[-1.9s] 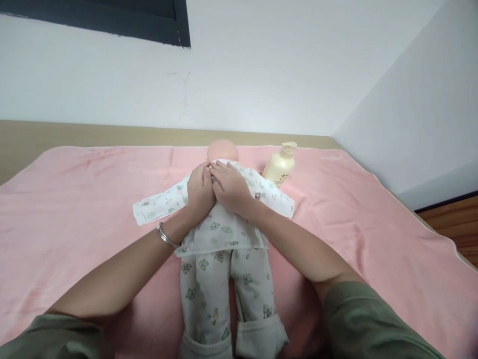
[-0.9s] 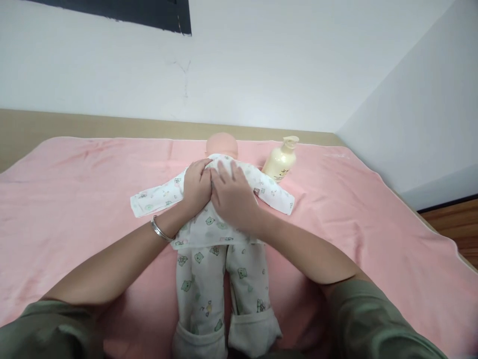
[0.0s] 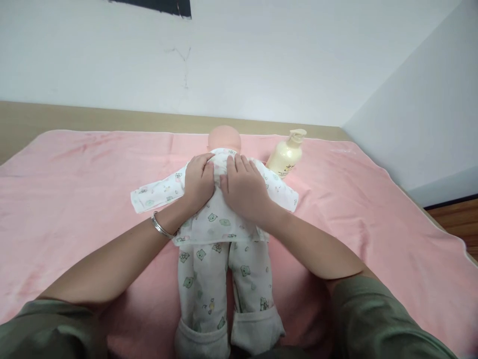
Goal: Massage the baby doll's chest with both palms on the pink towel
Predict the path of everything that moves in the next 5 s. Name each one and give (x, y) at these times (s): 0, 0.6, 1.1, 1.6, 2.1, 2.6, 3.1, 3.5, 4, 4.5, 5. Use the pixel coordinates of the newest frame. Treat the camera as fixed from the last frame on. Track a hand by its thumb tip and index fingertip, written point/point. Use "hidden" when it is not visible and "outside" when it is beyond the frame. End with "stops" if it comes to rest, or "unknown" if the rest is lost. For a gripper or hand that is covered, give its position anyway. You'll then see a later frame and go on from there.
left hand: (209, 162)/(215, 156) (217, 161)/(223, 162) (215, 162)/(221, 160) (210, 159)/(214, 153) (215, 163)/(214, 156) (217, 168)/(219, 171) (219, 173)/(223, 172) (218, 166)/(217, 155) stops
right hand: (223, 173)/(229, 154) (222, 167)/(217, 154) (223, 176)/(218, 156) (214, 193)/(213, 170) (225, 180)/(230, 162) (225, 176)/(230, 158) (229, 167)/(234, 158) (229, 165)/(231, 151) (227, 167)/(229, 153) stops

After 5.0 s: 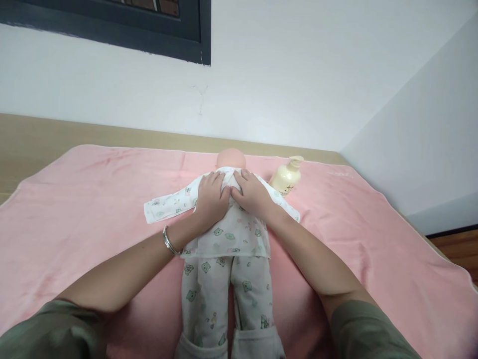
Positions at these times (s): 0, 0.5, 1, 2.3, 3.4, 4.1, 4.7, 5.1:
right hand: (232, 186)/(233, 173) (231, 185)/(233, 171) (231, 185)/(234, 171) (232, 187)/(235, 171) (228, 194)/(233, 178) (233, 188)/(231, 176) (235, 183)/(234, 175) (224, 200)/(223, 182)

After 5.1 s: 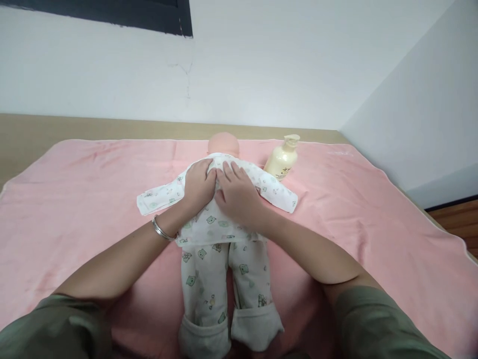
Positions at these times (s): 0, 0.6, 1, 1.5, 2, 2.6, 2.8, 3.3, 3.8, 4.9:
left hand: (212, 167)/(217, 166) (214, 169)/(217, 163) (214, 169)/(219, 165) (216, 170)/(216, 176) (218, 173)/(217, 180) (218, 173)/(219, 179) (219, 171)/(217, 177) (218, 170)/(217, 176) (217, 172)/(215, 178) (210, 172)/(214, 162)
right hand: (218, 186)/(217, 168) (227, 169)/(230, 155) (226, 170)/(228, 157) (223, 183)/(222, 169) (225, 174)/(229, 163) (225, 175)/(227, 168) (224, 177)/(225, 167) (224, 177)/(228, 163) (226, 171)/(228, 159) (228, 174)/(218, 156)

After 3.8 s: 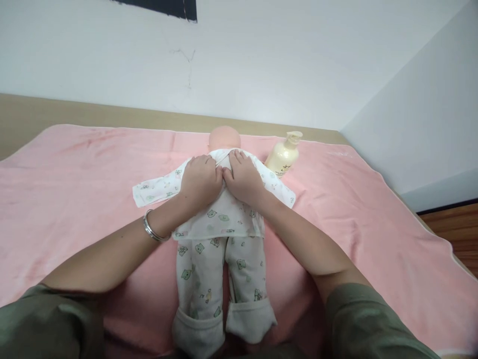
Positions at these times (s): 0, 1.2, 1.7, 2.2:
left hand: (216, 166)/(214, 172) (209, 165)/(213, 156) unknown
right hand: (226, 166)/(229, 153) (229, 169)/(219, 149) unknown

